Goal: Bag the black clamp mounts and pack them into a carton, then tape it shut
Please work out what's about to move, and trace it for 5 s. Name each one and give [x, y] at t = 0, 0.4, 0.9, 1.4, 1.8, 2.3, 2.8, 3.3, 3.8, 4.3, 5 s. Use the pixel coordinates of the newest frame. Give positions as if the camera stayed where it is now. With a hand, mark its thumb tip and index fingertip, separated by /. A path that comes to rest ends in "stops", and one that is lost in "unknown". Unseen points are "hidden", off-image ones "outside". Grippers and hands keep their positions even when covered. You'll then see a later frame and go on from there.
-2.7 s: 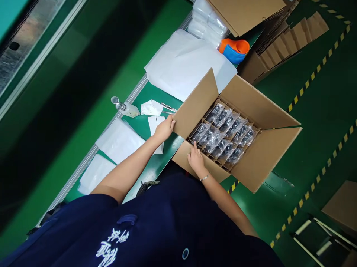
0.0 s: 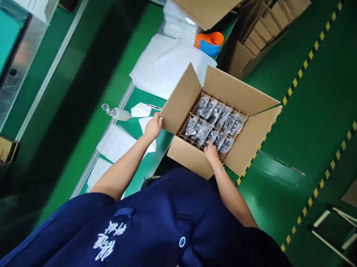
brown carton with dividers: [218, 125] [210, 124] [214, 124] [215, 124] [216, 120] [215, 118] [215, 120] [216, 120] [214, 120] [216, 123] [216, 119]
right hand: [208, 148]/[206, 143] [186, 150]/[183, 144] [207, 161]/[206, 155] [214, 153]/[217, 147] [221, 140]/[223, 136] [217, 140]/[217, 136] [209, 135]/[208, 130] [199, 126]/[196, 123] [207, 131]/[209, 124] [214, 143]/[216, 136] [200, 123]/[198, 117]

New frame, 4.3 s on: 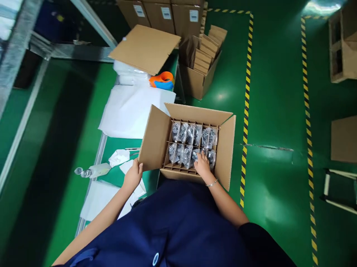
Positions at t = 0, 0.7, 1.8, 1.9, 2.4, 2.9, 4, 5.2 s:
brown carton with dividers: [191, 145] [188, 142] [188, 144] [189, 144] [190, 144] [189, 144] [188, 145] [184, 145]
right hand: [197, 162]/[197, 154] [178, 149]/[175, 143] [196, 146]/[195, 141] [196, 145]/[195, 140] [202, 146]/[204, 141] [197, 168]/[198, 161] [188, 167]/[187, 163] [175, 148]/[175, 145]

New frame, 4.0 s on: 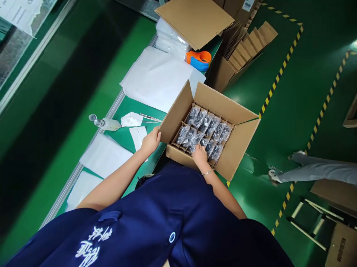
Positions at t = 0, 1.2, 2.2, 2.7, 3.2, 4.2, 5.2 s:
brown carton with dividers: [205, 132] [203, 131] [196, 126] stops
white foam liner sheet: [158, 79] [158, 79] [159, 80] [153, 78] [153, 78] [155, 78] [151, 78]
left hand: [160, 133]/[159, 129] [159, 133]/[161, 129] [143, 111]/[145, 109] [142, 96]/[144, 96] [145, 86]/[147, 90] [142, 100]/[145, 100] [139, 85]/[143, 89]
right hand: [195, 153]/[194, 149] [193, 130]/[192, 127] [151, 90]/[153, 91] [145, 89]/[147, 91] [144, 94]/[147, 97] [148, 92]/[150, 96] [143, 86]/[140, 74]

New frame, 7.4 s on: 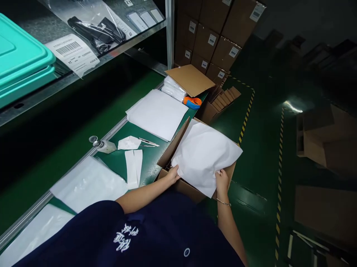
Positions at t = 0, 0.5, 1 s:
white foam liner sheet: [205, 156] [195, 159] [197, 158]
left hand: [181, 162]/[183, 164] [183, 175]/[183, 178] [186, 165]/[191, 157]
right hand: [214, 170]/[215, 167] [212, 168]/[216, 163] [201, 164]/[205, 156]

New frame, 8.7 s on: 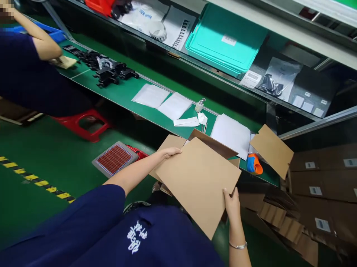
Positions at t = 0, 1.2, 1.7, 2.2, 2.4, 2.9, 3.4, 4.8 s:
brown carton with dividers: [195, 174] [195, 174] [194, 175] [187, 174] [188, 178] [184, 188] [190, 190] [195, 187]
flat brown cardboard pad: [199, 183] [193, 173] [189, 180] [189, 180] [189, 180] [189, 180] [189, 180] hidden
left hand: [184, 155]/[182, 157] [182, 173]/[187, 164] unknown
right hand: [224, 190]/[231, 187] [198, 191]/[203, 185] [212, 186]/[215, 182] [220, 210]/[220, 214] [224, 211]/[224, 212] [223, 187]/[226, 188] [209, 160]/[208, 159] [185, 192]/[192, 184]

